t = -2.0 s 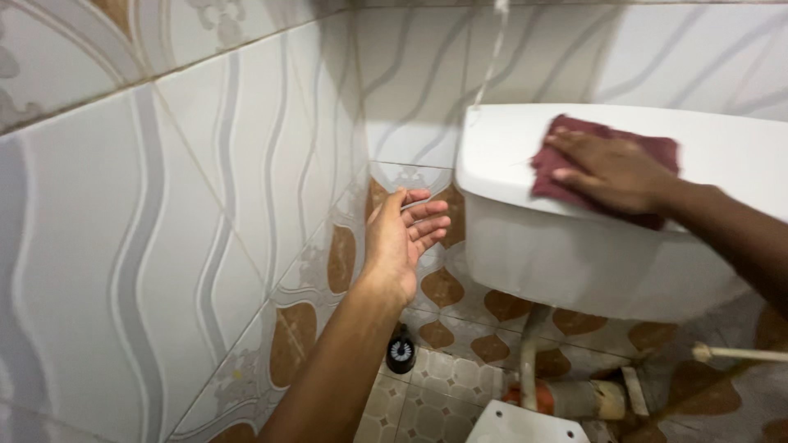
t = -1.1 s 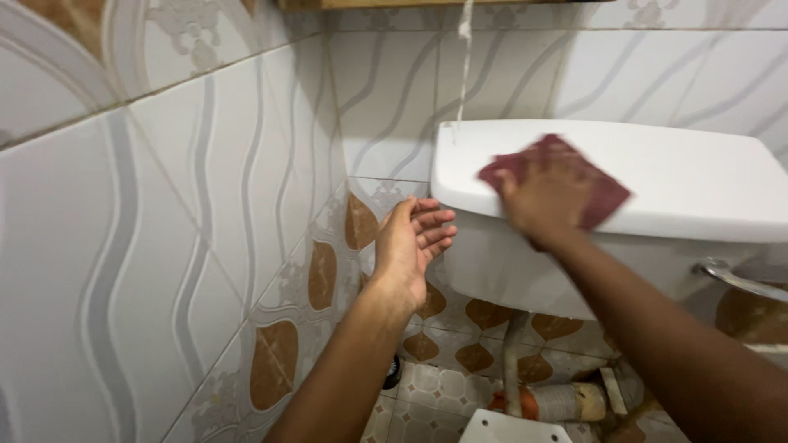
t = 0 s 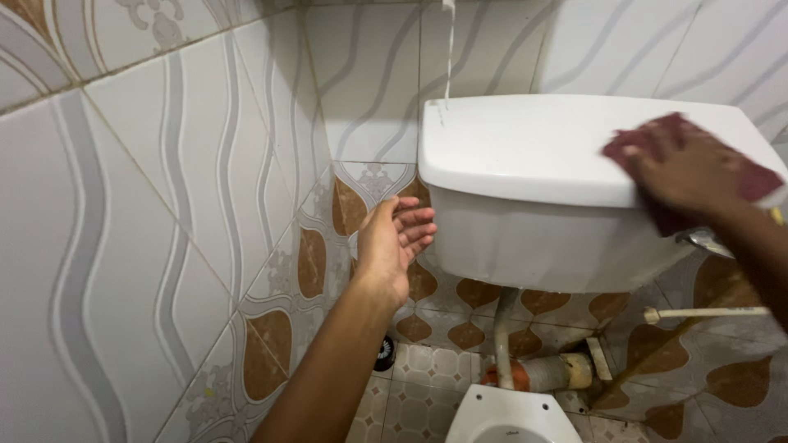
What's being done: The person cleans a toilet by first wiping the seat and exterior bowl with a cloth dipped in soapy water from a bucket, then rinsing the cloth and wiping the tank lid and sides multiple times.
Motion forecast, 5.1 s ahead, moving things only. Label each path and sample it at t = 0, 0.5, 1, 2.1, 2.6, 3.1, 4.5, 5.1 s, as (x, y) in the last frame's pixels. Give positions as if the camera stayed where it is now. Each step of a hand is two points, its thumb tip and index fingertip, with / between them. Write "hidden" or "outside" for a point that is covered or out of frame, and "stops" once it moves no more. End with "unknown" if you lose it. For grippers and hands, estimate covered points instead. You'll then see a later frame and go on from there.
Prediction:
maroon cloth: (689, 170) (526, 118) (465, 109) (574, 296) (659, 384) (598, 311) (675, 128) (491, 151)
left hand: (391, 201)/(415, 205) (336, 210)/(358, 212) (310, 214)/(332, 213) (530, 286)/(508, 286) (661, 416)/(614, 320) (523, 249)/(565, 261) (415, 178)/(427, 176) (431, 186)/(445, 183)
right hand: (637, 150)/(662, 124) (479, 117)/(490, 91) (422, 121)/(427, 114) (631, 229)/(566, 242) (677, 347)/(626, 319) (629, 287)/(593, 261) (627, 119)/(643, 113) (466, 177)/(453, 146)

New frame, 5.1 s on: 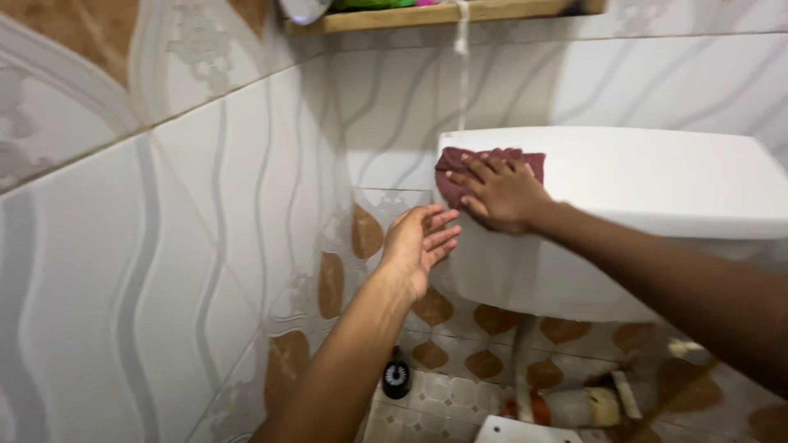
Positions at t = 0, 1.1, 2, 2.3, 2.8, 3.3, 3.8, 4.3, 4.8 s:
maroon cloth: (488, 176) (662, 210) (721, 187) (696, 198) (521, 201) (427, 215) (505, 262) (640, 209) (724, 200)
left hand: (426, 208)/(441, 206) (443, 212)/(461, 210) (447, 205)/(462, 205) (457, 208)/(473, 208) (410, 211)/(427, 210) (411, 206)/(399, 206) (473, 214)/(468, 209) (532, 216)/(555, 212) (497, 228)/(512, 225)
right hand: (463, 201)/(452, 171) (599, 194)/(623, 173) (697, 168)/(730, 154) (672, 179)/(692, 171) (487, 195)/(500, 186) (462, 179)/(426, 183) (529, 213)/(502, 233) (657, 184)/(640, 173) (738, 201)/(727, 173)

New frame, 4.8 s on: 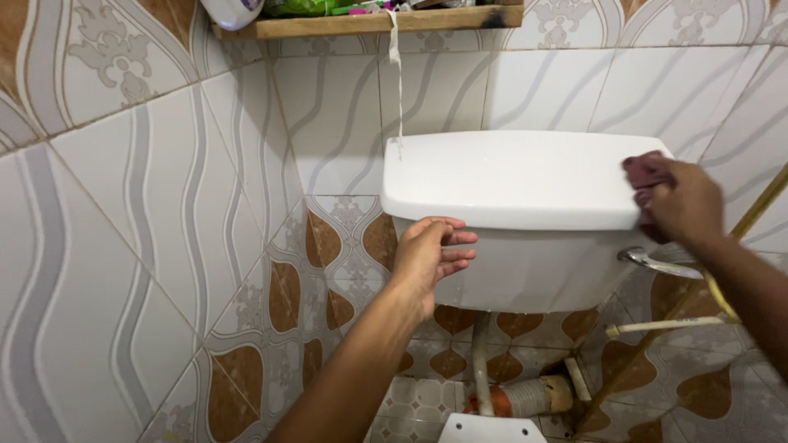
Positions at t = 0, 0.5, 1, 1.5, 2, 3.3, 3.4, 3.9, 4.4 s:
maroon cloth: (650, 191) (400, 185) (450, 182) (570, 174) (634, 147) (587, 176) (624, 170) (620, 145) (438, 135)
left hand: (446, 232)/(461, 229) (398, 232)/(410, 230) (383, 230)/(388, 230) (431, 228)/(439, 227) (378, 229)/(388, 231) (393, 235)/(401, 236) (397, 240)/(405, 241) (358, 265)/(371, 265) (352, 272)/(363, 272)
right hand: (662, 192)/(651, 166) (410, 189)/(396, 179) (461, 163)/(449, 147) (564, 178)/(578, 152) (611, 130)/(615, 129) (591, 183)/(583, 179) (619, 178)/(627, 192) (589, 138)/(597, 136) (418, 140)/(431, 135)

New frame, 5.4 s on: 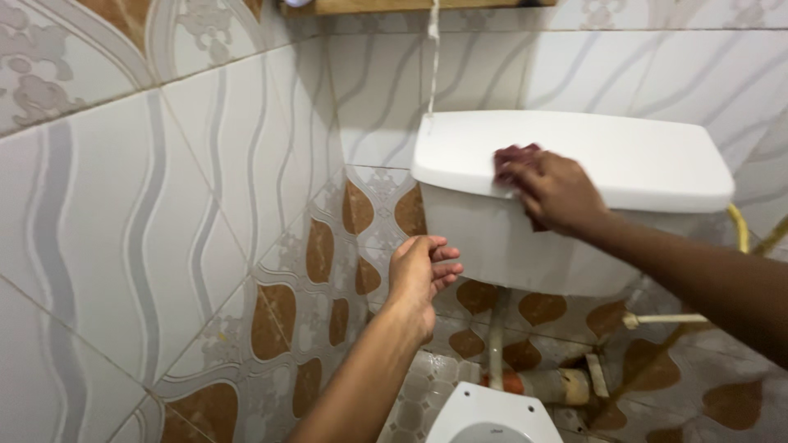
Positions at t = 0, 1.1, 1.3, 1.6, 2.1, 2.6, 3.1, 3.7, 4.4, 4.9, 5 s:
maroon cloth: (520, 172) (686, 152) (715, 183) (713, 220) (674, 210) (603, 221) (666, 270) (566, 286) (461, 265) (436, 230) (435, 222)
left hand: (432, 242)/(442, 241) (450, 222)/(460, 224) (450, 222)/(462, 224) (460, 222)/(472, 223) (457, 236)/(466, 237) (449, 259)/(458, 260) (443, 274)/(452, 276) (399, 265)/(407, 266) (350, 272)/(360, 271) (333, 268)/(339, 267) (333, 266)/(339, 265)
right hand: (514, 194)/(508, 173) (683, 136)/(679, 126) (728, 154)/(714, 168) (730, 197)/(703, 205) (703, 194)/(678, 195) (638, 208)/(624, 206) (719, 224)/(692, 224) (583, 274)/(567, 277) (466, 261)/(458, 260) (449, 229)/(425, 220) (444, 221)/(415, 212)

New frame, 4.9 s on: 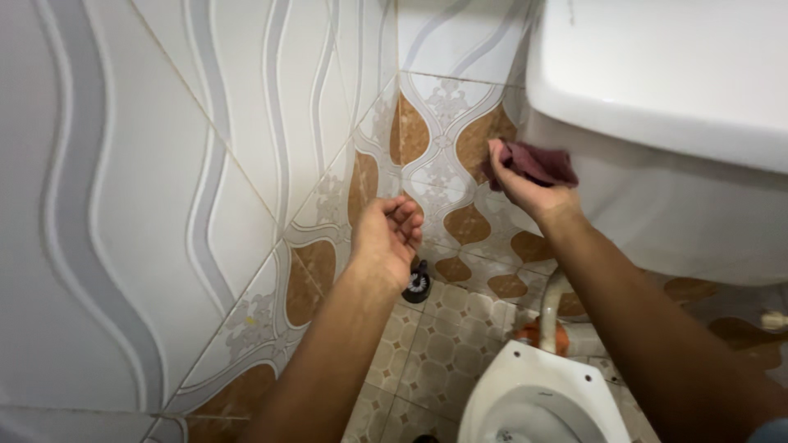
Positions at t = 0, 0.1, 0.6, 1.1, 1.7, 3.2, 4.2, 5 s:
maroon cloth: (532, 164) (539, 154) (578, 151) outside (567, 54) hidden outside outside
left hand: (393, 202)/(401, 202) (395, 201)/(403, 200) (409, 192)/(418, 193) (429, 196)/(435, 195) (426, 194)/(430, 197) (354, 208)/(368, 205) (527, 426)/(534, 421) outside
right hand: (553, 165)/(518, 149) (554, 155)/(511, 136) (605, 166)/(577, 154) outside (549, 111)/(541, 62) (512, 188)/(506, 167) (692, 430)/(660, 392) outside

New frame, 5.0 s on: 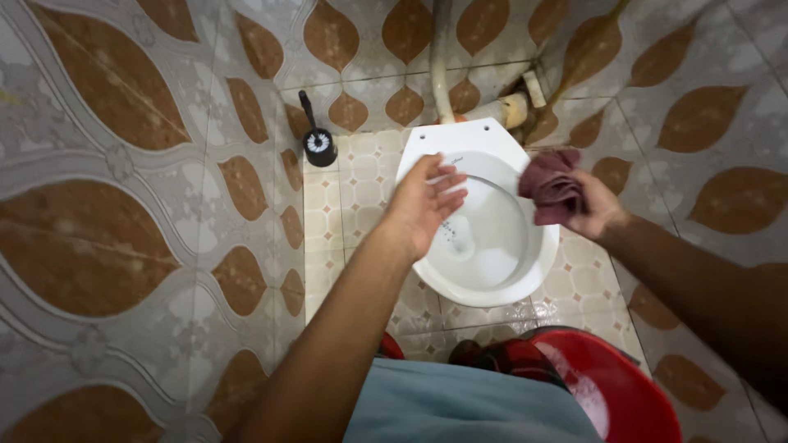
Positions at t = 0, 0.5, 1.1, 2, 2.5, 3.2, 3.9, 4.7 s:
maroon cloth: (553, 186) (545, 235) outside outside outside outside (644, 272) (519, 186)
left hand: (437, 158)/(450, 171) (589, 217)/(586, 228) outside outside outside outside (646, 271)/(629, 243) (481, 139)/(475, 119)
right hand: (564, 170)/(540, 177) (602, 188)/(544, 178) outside outside outside outside (694, 267)/(651, 233) (606, 164)/(581, 161)

